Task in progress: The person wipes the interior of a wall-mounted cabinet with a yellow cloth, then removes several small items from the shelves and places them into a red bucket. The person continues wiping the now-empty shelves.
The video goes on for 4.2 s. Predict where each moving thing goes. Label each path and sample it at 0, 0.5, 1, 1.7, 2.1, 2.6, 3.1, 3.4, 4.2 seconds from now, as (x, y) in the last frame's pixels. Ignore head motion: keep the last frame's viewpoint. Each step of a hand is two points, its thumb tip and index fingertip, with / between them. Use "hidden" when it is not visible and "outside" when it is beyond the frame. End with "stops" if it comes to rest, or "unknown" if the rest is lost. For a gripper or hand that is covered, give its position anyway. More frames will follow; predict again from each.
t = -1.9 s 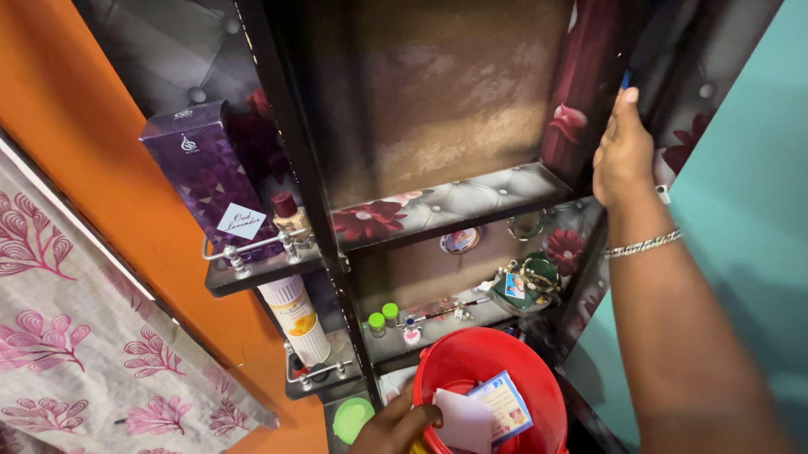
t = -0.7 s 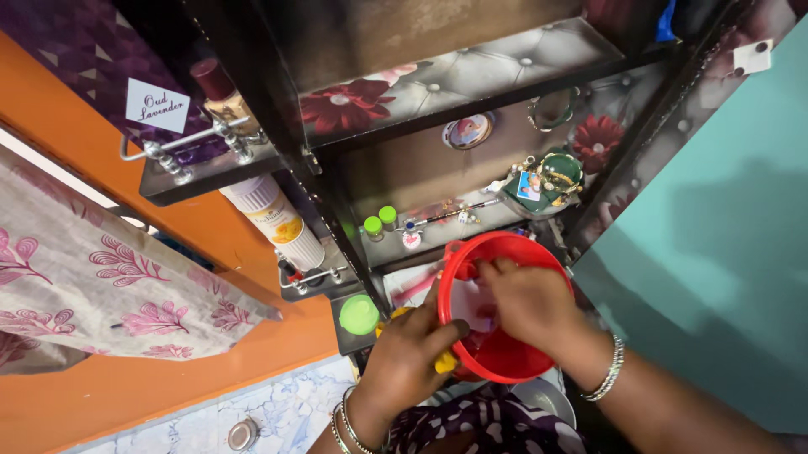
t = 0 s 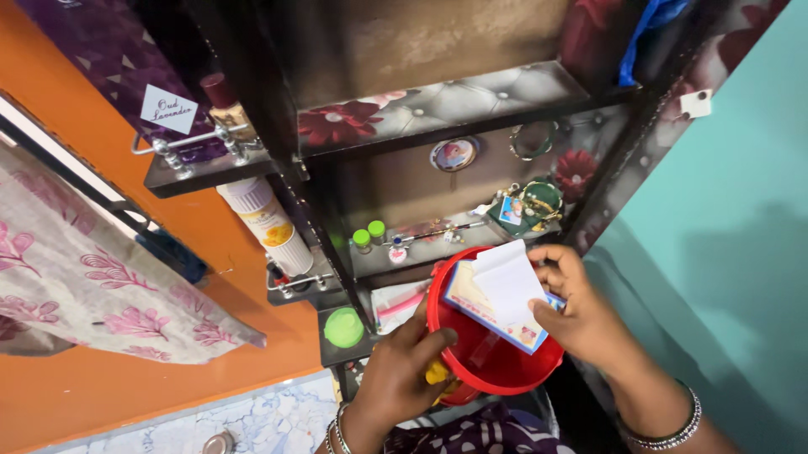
red plastic bucket: (495, 325) (492, 319) (440, 307) (426, 298) (416, 293) (417, 302) (393, 276) (393, 278) (410, 292)
bunch of white papers and cards: (502, 294) (507, 229) (368, 110) (352, 134) (371, 135) stops
red HIT chalk box: (478, 341) (478, 341) (478, 341) (478, 341) (478, 341) (447, 349) (403, 211) (354, 102) (339, 116)
yellow cloth: (437, 373) (430, 372) (381, 353) (369, 342) (357, 343) (359, 350) (338, 333) (337, 338) (353, 351)
left hand: (453, 385)/(452, 337) (450, 387)/(444, 338) (396, 365)/(394, 322) (384, 349)/(381, 310) (375, 352)/(368, 314) (374, 359)/(374, 317) (360, 340)/(347, 301) (355, 344)/(339, 305) (360, 357)/(368, 318)
right hand: (530, 306)/(524, 262) (560, 241)/(559, 227) (422, 128)/(411, 131) (350, 154)/(353, 140) (373, 158)/(367, 139) (426, 317)/(423, 303) (378, 213)/(363, 183) (337, 104)/(335, 75) (397, 325)/(391, 314)

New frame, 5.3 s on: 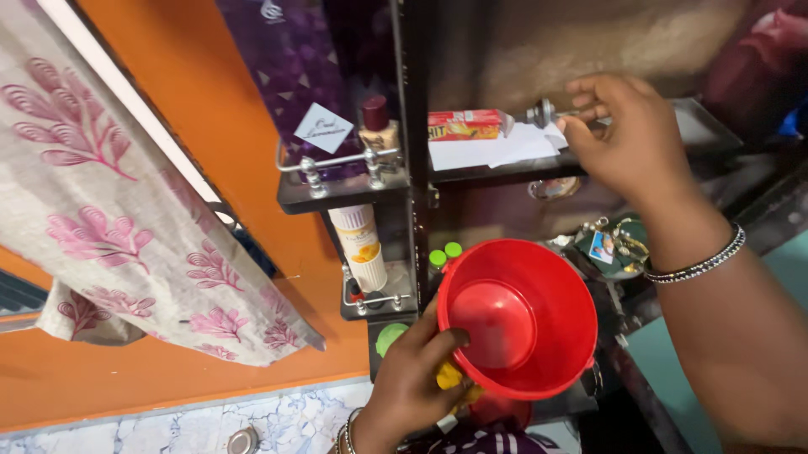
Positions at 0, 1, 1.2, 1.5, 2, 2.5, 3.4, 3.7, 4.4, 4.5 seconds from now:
red plastic bucket: (518, 319) (552, 415) (568, 424) (576, 384) outside (550, 378) (484, 347) (489, 347) (492, 353) (491, 355)
yellow cloth: (449, 376) (511, 430) (501, 443) (475, 411) (499, 393) (502, 376) stops
small bottle with green cap: (453, 251) (453, 251) (453, 251) (453, 251) (453, 251) (453, 251) (457, 256) (476, 248) (490, 366) (490, 366)
left hand: (472, 393)/(463, 344) outside/(527, 395) outside/(508, 399) (457, 385)/(450, 382) (495, 387)/(484, 381) (516, 392)/(511, 395) (456, 355)/(454, 361) (455, 357)/(453, 362) (457, 368)/(457, 373) (455, 370)/(455, 374)
right hand: (566, 123)/(572, 91) (589, 422)/(584, 391) (610, 430)/(603, 400) (621, 401)/(620, 374) outside/(659, 434) (590, 398)/(588, 369) (458, 270)/(463, 247) (475, 261)/(479, 236) (479, 334)/(476, 334) (466, 297)/(463, 289)

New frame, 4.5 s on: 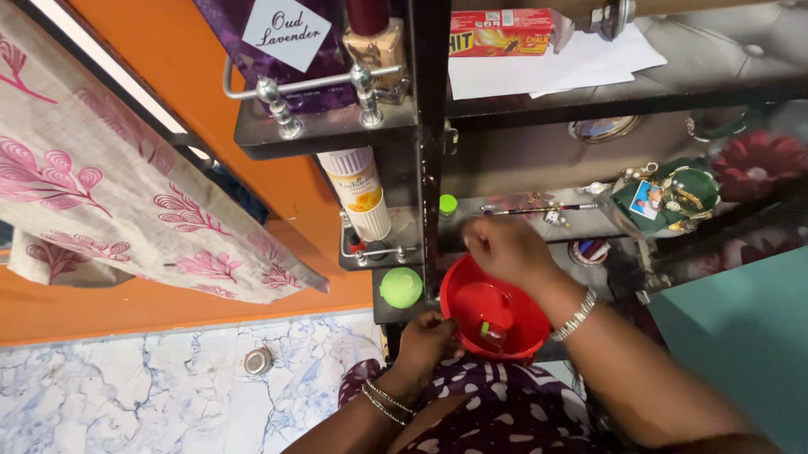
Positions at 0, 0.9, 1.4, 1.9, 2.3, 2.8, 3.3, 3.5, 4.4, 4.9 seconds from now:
red plastic bucket: (495, 309) (488, 304) (491, 307) (497, 306) (511, 306) (527, 291) (527, 293) (520, 297) (480, 301) (484, 304)
small bottle with green cap: (447, 207) (483, 302) (636, 314) stops
small round white container: (487, 231) (487, 231) (484, 232) (523, 292) stops
hair stick with blue jewel: (533, 211) (533, 211) (533, 211) (520, 216) (526, 215) (507, 232) (569, 306) stops
small pearl trinket: (554, 217) (554, 217) (554, 217) (548, 223) (551, 221) (539, 244) hidden hidden hidden hidden
left hand: (454, 323)/(454, 326) (450, 321)/(450, 323) (452, 325)/(450, 325) (454, 324)/(454, 326) (467, 322)/(466, 322) (489, 298)/(484, 302) (486, 302)/(482, 305) (479, 307)/(476, 310) (444, 311)/(443, 316) (445, 314)/(449, 315)
right hand: (472, 250)/(469, 241) (482, 313)/(475, 299) (499, 257)/(486, 238) (543, 239)/(546, 214) (553, 230)/(551, 196) (543, 253)/(536, 228) (549, 214)/(530, 196) (539, 232)/(521, 221) (441, 229)/(433, 213) (484, 269)/(482, 262)

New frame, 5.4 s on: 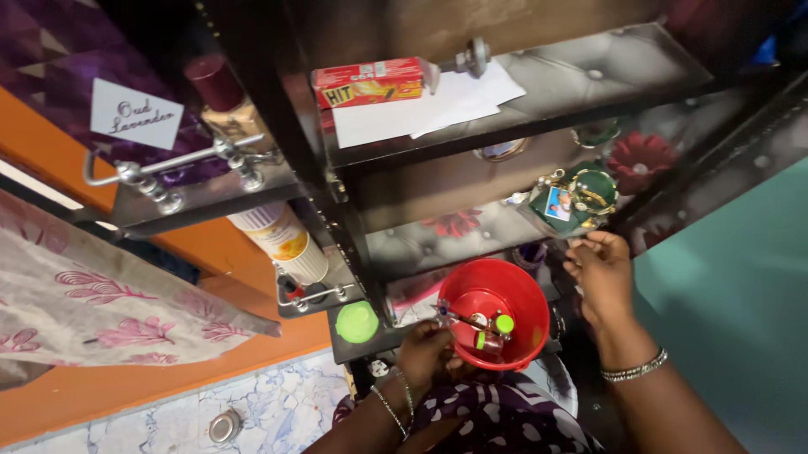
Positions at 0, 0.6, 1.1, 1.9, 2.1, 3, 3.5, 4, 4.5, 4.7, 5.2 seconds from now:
red plastic bucket: (494, 314) (529, 299) (525, 304) (498, 319) (502, 319) (521, 304) (523, 303) (521, 296) (518, 301) (518, 310) (505, 312)
clear tub of green jewelry: (574, 199) (575, 208) (547, 298) (506, 305) stops
ornate gold hair clip: hidden hidden (595, 188) (552, 192) (552, 206) (550, 207) (552, 209) (531, 216) hidden hidden hidden
left hand: (451, 333)/(452, 331) (486, 316)/(484, 316) (485, 322)/(482, 318) (458, 338)/(453, 334) (461, 336)/(458, 332) (479, 319)/(476, 318) (482, 318)/(480, 316) (480, 314)/(477, 311) (475, 318)/(473, 316) (474, 325)/(471, 323) (461, 331)/(457, 329)
right hand: (575, 240)/(585, 232) (587, 230)/(596, 222) (577, 303)/(569, 283) (552, 228)/(548, 198) (565, 225)/(559, 197) (565, 214)/(560, 187) (568, 216)/(554, 191) (539, 225)/(517, 206) (580, 238)/(567, 222) (599, 167)/(620, 140) (617, 142)/(615, 126)

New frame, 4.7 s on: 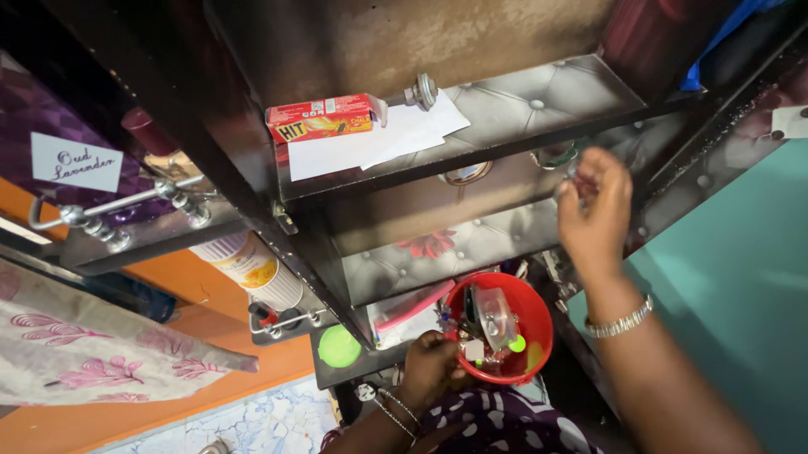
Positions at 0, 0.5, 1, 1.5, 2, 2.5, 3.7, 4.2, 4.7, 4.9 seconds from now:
red plastic bucket: (499, 328) (485, 330) (481, 339) (471, 342) (468, 344) (466, 346) (468, 343) stops
green and gold bangles: (553, 155) (563, 149) (474, 381) stops
bunch of white and gold bangles: (466, 173) (466, 173) (466, 173) (452, 168) (462, 173) (469, 174) (478, 177) (475, 273) (479, 330) (479, 330)
left hand: (456, 345)/(453, 343) (443, 352)/(438, 349) (434, 358)/(434, 354) (422, 366)/(424, 361) (418, 367)/(421, 363) (419, 367)/(420, 365) (419, 363)/(420, 364) (421, 362)/(423, 360) stops
right hand: (562, 188)/(579, 162) (577, 164)/(575, 148) (482, 285)/(476, 278) (466, 182)/(476, 164) (481, 175)/(485, 174) (497, 155)/(498, 153) (487, 160)/(488, 156) (485, 263)/(477, 255) (490, 290)/(476, 272) (478, 237)/(472, 204)

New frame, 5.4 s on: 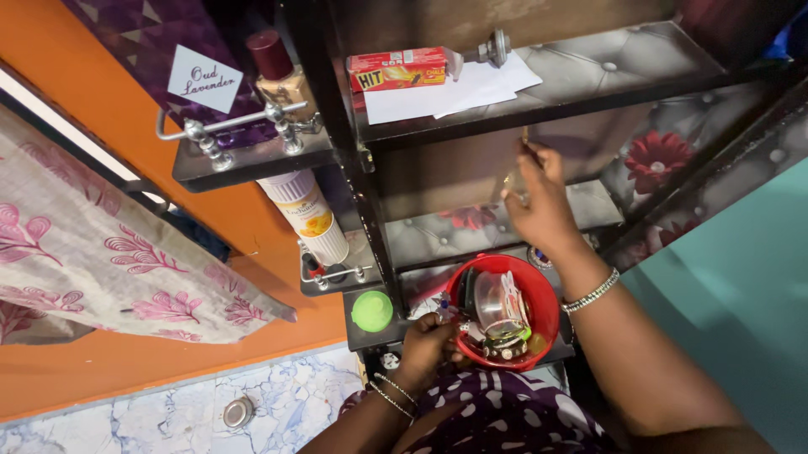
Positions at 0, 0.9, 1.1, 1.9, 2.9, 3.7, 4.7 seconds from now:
red plastic bucket: (504, 311) (505, 311) (505, 310) (505, 309) (508, 369) (465, 403) (449, 370)
yellow cloth: hidden hidden hidden hidden (484, 316) (484, 316) (538, 335)
thin gold chain: (519, 159) (525, 157) (524, 149) (512, 243) hidden hidden hidden
left hand: (453, 325)/(455, 326) (456, 326)/(455, 326) (456, 326)/(454, 325) (457, 326)/(459, 324) (468, 386)/(469, 386) (429, 422)/(430, 416) (415, 392)/(420, 386)
right hand: (507, 193)/(516, 154) (533, 154)/(533, 150) (533, 142)/(532, 140) (524, 236)/(520, 236) (549, 372)/(540, 365) (511, 354)/(504, 355) (568, 379)/(556, 372)

